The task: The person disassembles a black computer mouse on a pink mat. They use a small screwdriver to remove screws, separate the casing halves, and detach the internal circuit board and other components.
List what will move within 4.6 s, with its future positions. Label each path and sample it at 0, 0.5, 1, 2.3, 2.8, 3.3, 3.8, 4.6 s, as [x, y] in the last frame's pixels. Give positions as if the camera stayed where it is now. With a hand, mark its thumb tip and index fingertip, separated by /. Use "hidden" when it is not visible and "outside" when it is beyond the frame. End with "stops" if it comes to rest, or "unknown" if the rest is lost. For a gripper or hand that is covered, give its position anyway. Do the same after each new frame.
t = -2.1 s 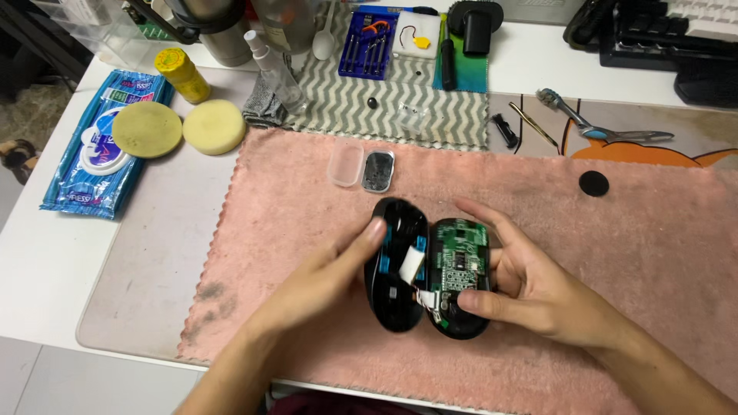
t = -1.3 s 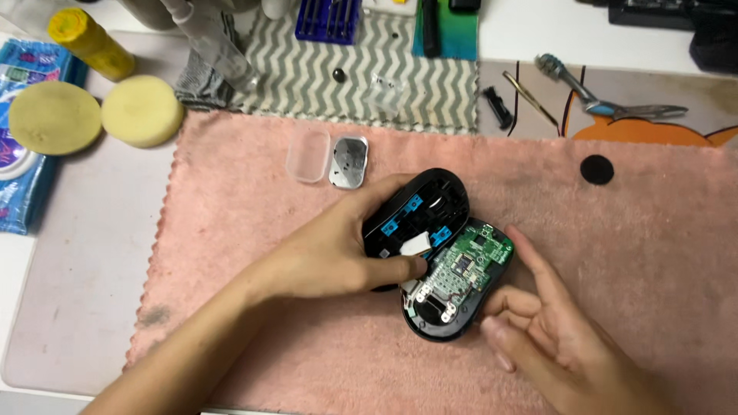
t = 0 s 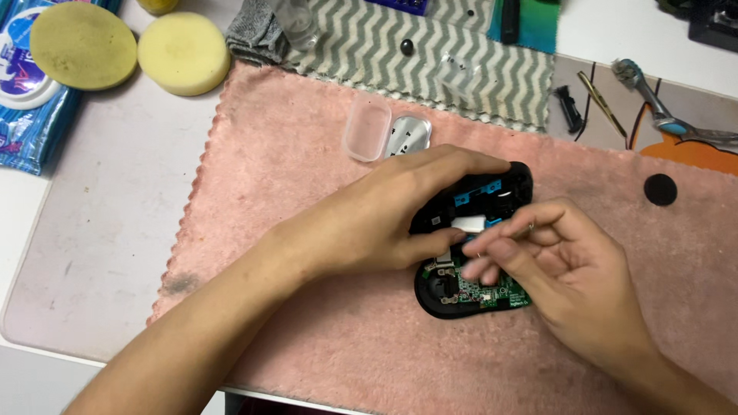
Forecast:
black mouse top shell with blue inserts: [475, 201] [475, 201] [477, 204] [480, 197] [481, 202] [494, 201] stops
mouse base with green circuit board: [474, 287] [473, 286] [472, 287] [459, 280] [461, 285] [470, 291] stops
small white battery with wires: [467, 224] [463, 221] [464, 225] [477, 225] [482, 226] [495, 226] [491, 225] [483, 225]
small silver screwdriver: [507, 240] [501, 243] [494, 243] [480, 271] [500, 296] [496, 298] [508, 297] [502, 299]
left hand: [460, 241]/[506, 167] [426, 292]/[491, 217] [421, 285]/[491, 223] [423, 280]/[457, 270] [427, 282]/[454, 261] [428, 276]/[457, 264] [426, 279]/[461, 254] [417, 279]/[485, 228]
right hand: [493, 249]/[504, 240] [480, 256]/[492, 241] [473, 254]/[485, 242] [470, 273]/[451, 264] [470, 273]/[454, 266] [450, 268]/[469, 272] [455, 274]/[463, 264] [451, 268]/[456, 268]

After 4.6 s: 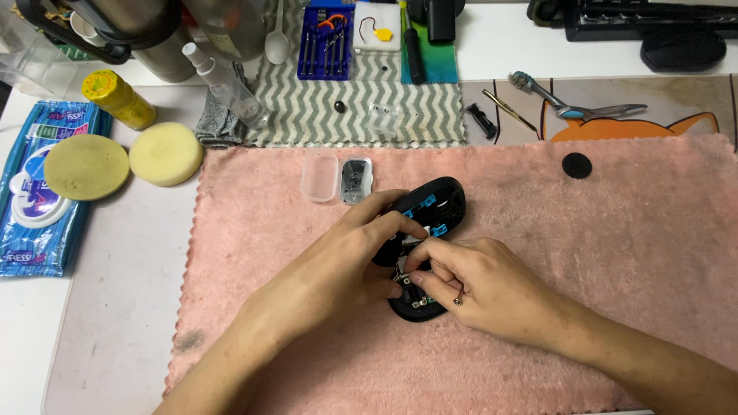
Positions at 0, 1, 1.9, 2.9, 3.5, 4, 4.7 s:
black mouse top shell with blue inserts: [424, 214] [417, 213] [411, 215] [411, 195] [453, 181] stops
small white battery with wires: [417, 235] [412, 233] [407, 247] hidden [420, 240] hidden hidden
small silver screwdriver: [460, 294] [474, 284] [472, 285] [517, 252] [527, 188] [506, 220] [464, 281]
left hand: [385, 294]/[425, 237] [393, 298]/[420, 231] [379, 245]/[423, 216] [407, 239]/[391, 153] [394, 210]/[399, 169] [374, 177]/[377, 164] [403, 244]/[430, 189]
right hand: [412, 278]/[417, 277] [428, 270]/[423, 255] [424, 263]/[422, 248] [462, 223]/[465, 166] [482, 181]/[471, 147] [427, 262]/[405, 242] [429, 265]/[404, 242]

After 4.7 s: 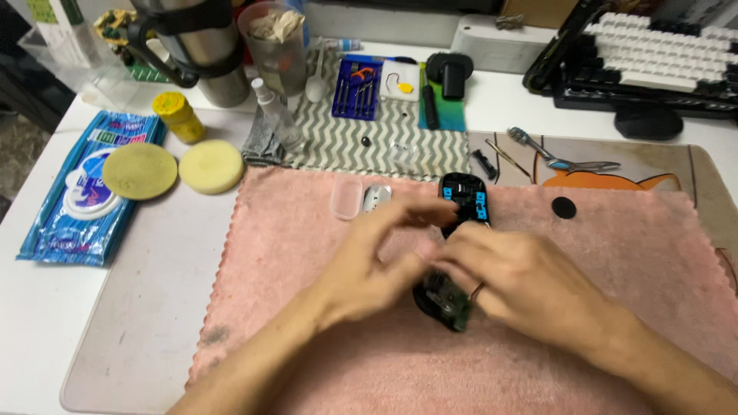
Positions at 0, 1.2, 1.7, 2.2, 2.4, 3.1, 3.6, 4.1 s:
mouse base with green circuit board: [442, 297] [427, 250] [426, 251] [425, 248] [429, 249] [416, 287] [411, 294] [411, 294]
small white battery with wires: hidden hidden hidden hidden hidden [478, 197] [422, 197] [363, 167]
small silver screwdriver: [476, 289] [483, 279] [481, 280] [480, 283] [481, 281] [542, 193] [478, 180] [400, 151]
left hand: [438, 245]/[455, 209] [439, 263]/[445, 233] [439, 263]/[442, 232] [440, 263]/[439, 227] [440, 265]/[439, 229] [447, 268]/[453, 253] [419, 212]/[408, 189] [358, 173]/[352, 161]
right hand: [447, 275]/[427, 254] [453, 247]/[451, 252] [454, 250]/[452, 254] [455, 251]/[450, 255] [457, 251]/[449, 254] [491, 171]/[488, 162] [430, 166]/[428, 164] [363, 167]/[358, 149]

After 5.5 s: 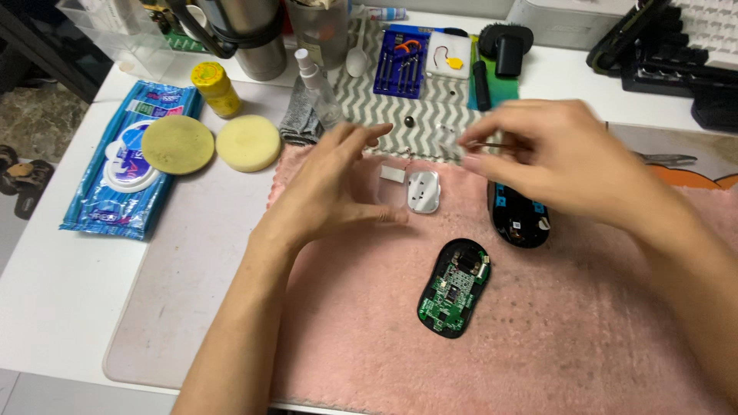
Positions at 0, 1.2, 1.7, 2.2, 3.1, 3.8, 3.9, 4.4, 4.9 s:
mouse base with green circuit board: [453, 288] [461, 285] [457, 289] [482, 313] [457, 299] [452, 293] stops
small silver screwdriver: [490, 145] [579, 237] [601, 216] [543, 236] [565, 288] [515, 283] [508, 286] [491, 288] [483, 298]
left hand: [405, 223]/[390, 126] [470, 280]/[450, 239] [481, 315]/[446, 237] [474, 345]/[495, 254] [446, 330]/[437, 276] [441, 324]/[426, 264] stops
right hand: [470, 163]/[463, 149] [560, 231]/[574, 219] [583, 218]/[607, 212] [525, 247]/[531, 222] [537, 289]/[521, 263] [502, 289]/[511, 270] [493, 296]/[501, 273] [477, 296]/[482, 278] [464, 301]/[469, 290]

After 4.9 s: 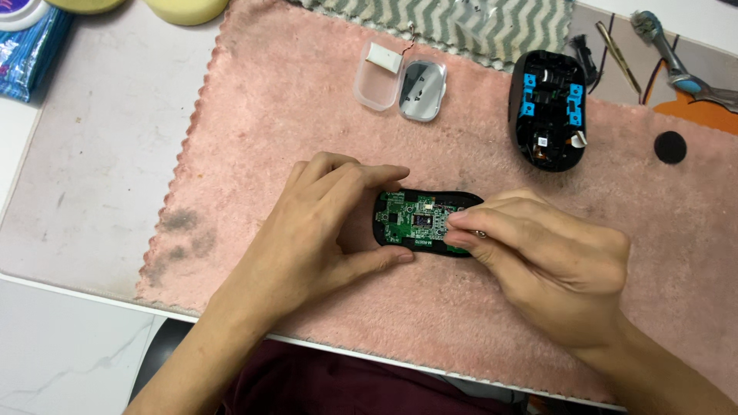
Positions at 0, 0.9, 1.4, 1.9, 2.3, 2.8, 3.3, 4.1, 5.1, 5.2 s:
small silver screwdriver: [473, 233] [468, 224] [493, 213] [516, 205] [530, 195] [562, 178] [585, 198] [584, 210] [587, 219] [588, 219]
left hand: [413, 260]/[406, 174] [411, 262]/[405, 184] [421, 274]/[411, 203] [444, 237]/[437, 232] [441, 224]/[441, 223] [392, 100]/[375, 84] [478, 193]/[488, 188] [507, 227]/[531, 224] [518, 232]/[542, 238] [518, 231]/[539, 239]
right hand: [447, 234]/[456, 222] [458, 240]/[462, 196] [487, 221]/[539, 150] [508, 211]/[549, 153] [523, 201]/[567, 148] [582, 178]/[603, 149] [612, 192]/[634, 169] [611, 204]/[635, 179] [616, 206]/[646, 182] [617, 206]/[649, 181]

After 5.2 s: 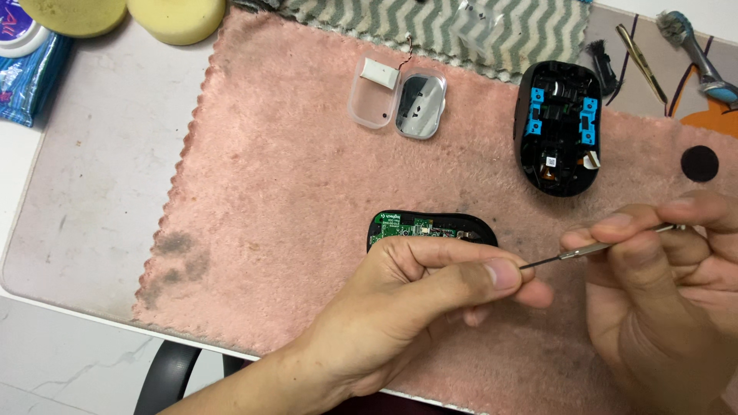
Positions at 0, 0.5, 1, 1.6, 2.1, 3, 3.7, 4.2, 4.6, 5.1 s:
mouse base with green circuit board: [431, 234] [431, 234] [431, 234] [431, 234] [431, 234] [460, 263] stops
small silver screwdriver: [600, 247] [594, 239] [582, 232] [577, 232] [563, 228] [472, 248] [459, 254] [455, 248] [441, 255] hidden
left hand: [512, 272]/[537, 281] [512, 264]/[539, 280] [508, 255]/[534, 267] [504, 269]/[523, 270] [422, 314]/[407, 217] [423, 306]/[406, 232] [420, 306]/[406, 237] [421, 308]/[404, 238] [422, 305]/[405, 235] [424, 311]/[408, 237]
right hand: [634, 235]/[671, 209] [627, 227]/[659, 209] [611, 219]/[643, 204] [607, 221]/[634, 205] [595, 221]/[613, 203] [475, 244]/[488, 234] [459, 252]/[461, 230] [448, 241]/[464, 232] [446, 245]/[457, 240] [440, 250]/[443, 246]

